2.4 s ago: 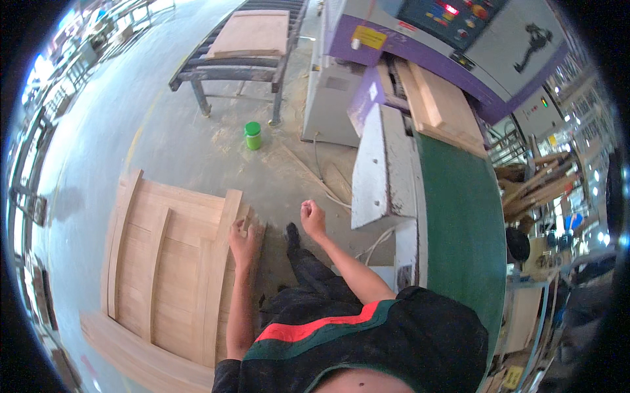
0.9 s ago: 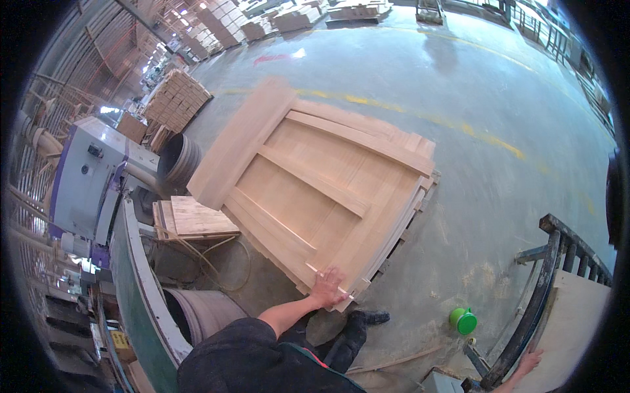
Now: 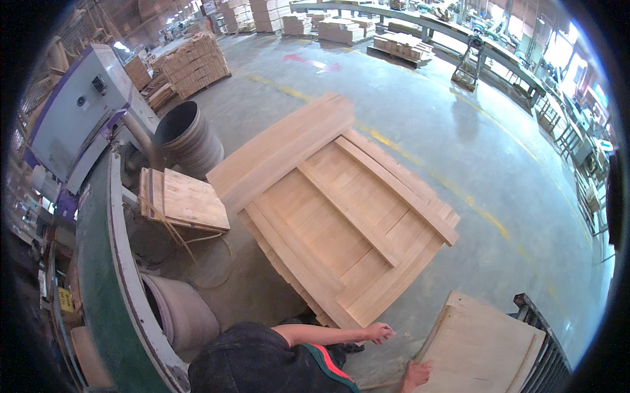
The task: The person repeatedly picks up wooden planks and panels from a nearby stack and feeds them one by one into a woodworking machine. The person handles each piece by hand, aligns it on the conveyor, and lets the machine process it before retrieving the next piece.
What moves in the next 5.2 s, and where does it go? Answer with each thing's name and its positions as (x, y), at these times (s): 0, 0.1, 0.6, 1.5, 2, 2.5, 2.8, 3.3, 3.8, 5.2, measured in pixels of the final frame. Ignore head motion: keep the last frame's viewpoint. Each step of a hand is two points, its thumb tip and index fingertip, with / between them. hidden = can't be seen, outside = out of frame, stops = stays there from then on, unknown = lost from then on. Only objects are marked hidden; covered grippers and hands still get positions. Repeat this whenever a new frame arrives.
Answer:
large wooden panel with two cleats: (477, 352) (470, 347) (471, 379) hidden hidden (534, 380) hidden (535, 370) (481, 381) outside
left hand: (393, 333)/(391, 333) (399, 334)/(399, 334) (436, 353)/(428, 349) (455, 389)/(452, 383) outside/(492, 382) (528, 322)/(517, 342) (531, 342)/(523, 347) (508, 336)/(498, 339) (505, 336)/(498, 336) outside
right hand: (412, 364)/(434, 361) (405, 364)/(425, 365) outside outside outside outside outside outside (376, 392)/(359, 388) (338, 249)/(323, 234)

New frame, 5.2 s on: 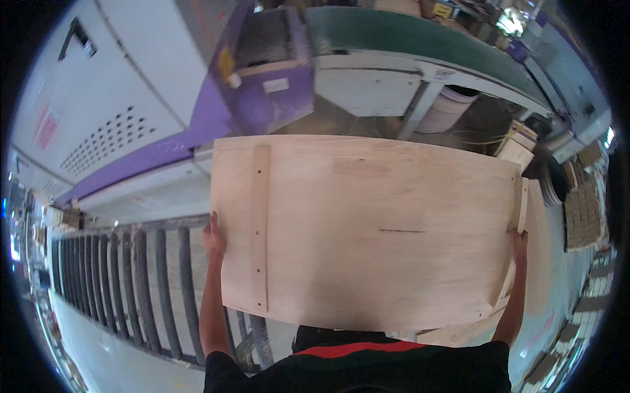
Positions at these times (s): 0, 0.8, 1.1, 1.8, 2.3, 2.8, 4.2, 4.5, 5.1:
large wooden panel with two cleats: (369, 231) (450, 151) (430, 130) (411, 98) (399, 71) (407, 60) (409, 64) (407, 60) (403, 53)
left hand: (211, 220)/(215, 228) (369, 48)/(363, 54) (347, 34)/(344, 40) (317, 36)/(314, 41) (324, 25)/(320, 30) (383, 36)/(372, 30) (394, 51)/(386, 45) (432, 82)/(428, 80) (447, 132)/(444, 134)
right hand: (511, 228)/(515, 228) (548, 240)/(553, 244) (537, 190)/(542, 193) (492, 85)/(496, 85) (468, 51)/(469, 50) (470, 53)/(473, 53) (480, 64)/(483, 64) (480, 64)/(483, 62) (477, 60)/(480, 60)

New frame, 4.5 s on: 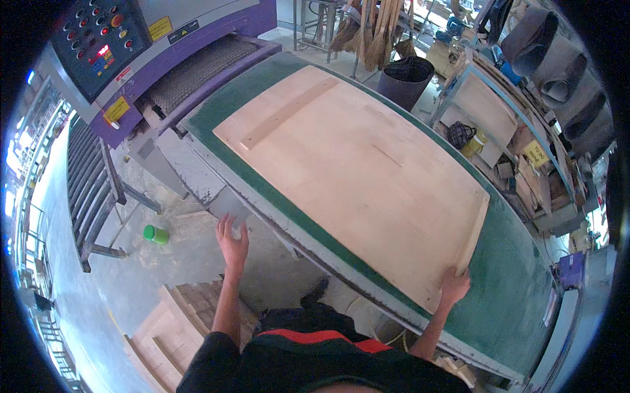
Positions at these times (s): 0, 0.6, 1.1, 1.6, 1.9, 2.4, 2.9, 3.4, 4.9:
large wooden panel with two cleats: (364, 177) (361, 177) (386, 186) (265, 212) stops
left hand: (242, 225)/(233, 218) (218, 281)/(214, 278) (250, 319)/(246, 319) (242, 369)/(250, 366) (262, 380)/(264, 373) outside outside stops
right hand: (454, 267)/(468, 268) (458, 257)/(468, 261) (444, 268)/(463, 262) (394, 281)/(402, 266) (308, 316)/(305, 304) outside/(270, 388) outside outside outside

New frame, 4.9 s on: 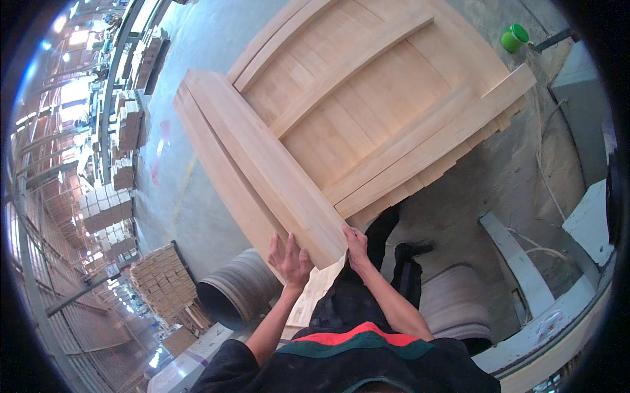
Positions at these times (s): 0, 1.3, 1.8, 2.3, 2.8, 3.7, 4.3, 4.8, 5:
bundle of wooden planks: (271, 162) (300, 162) (291, 158) (298, 167) (337, 184) (542, 324) (515, 391) (526, 361) (528, 350)
left hand: (305, 252)/(291, 236) (303, 248)/(291, 238) (329, 229)/(346, 219) (345, 250)/(359, 240) (273, 203)/(304, 174) (551, 332)/(570, 335) (542, 373)/(539, 376) unknown
right hand: (344, 226)/(341, 231) (368, 232)/(376, 222) (347, 250)/(357, 224) (365, 282)/(371, 254) (416, 327)/(438, 286) outside outside outside outside

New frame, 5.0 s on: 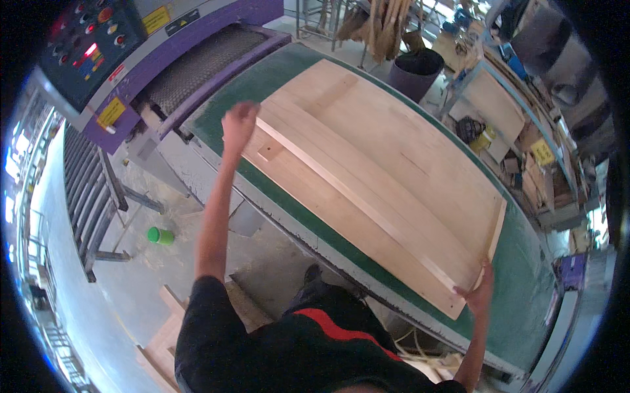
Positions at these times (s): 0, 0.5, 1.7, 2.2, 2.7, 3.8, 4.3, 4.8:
bundle of wooden planks: (372, 192) (372, 186) (383, 181) (426, 174) (428, 144) (413, 143) (428, 241) (428, 241)
left hand: (258, 108)/(253, 106) (278, 99)/(260, 104) (247, 111)/(253, 103) (281, 83)/(288, 82) (304, 69)/(311, 70) (229, 290)/(225, 285) outside outside
right hand: (460, 287)/(483, 263) (470, 271)/(467, 289) (454, 299)/(485, 287) (474, 259)/(490, 235) (483, 227)/(495, 205) (463, 195)/(474, 168) (378, 297)/(363, 287) (297, 392)/(294, 380)

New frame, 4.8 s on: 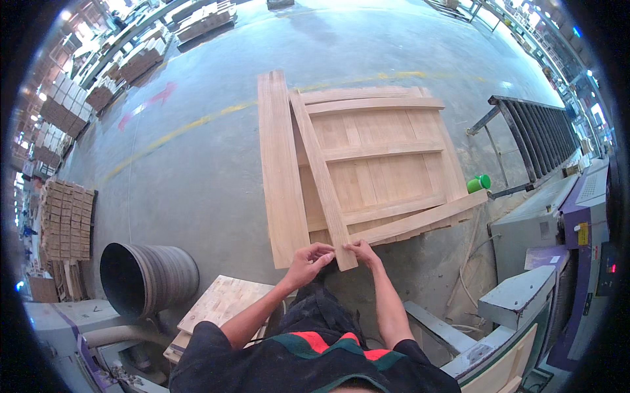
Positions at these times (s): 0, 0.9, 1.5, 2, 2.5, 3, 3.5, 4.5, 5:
bundle of wooden planks: (321, 177) (352, 218) (517, 309) outside outside outside outside outside outside
left hand: (331, 255)/(334, 250) (334, 217)/(353, 223) (484, 289)/(493, 282) outside/(503, 384) outside outside (535, 358)/(529, 358) (529, 375)/(517, 379) (522, 382)/(522, 381)
right hand: (343, 247)/(349, 248) (380, 312)/(397, 305) outside outside outside outside outside outside outside

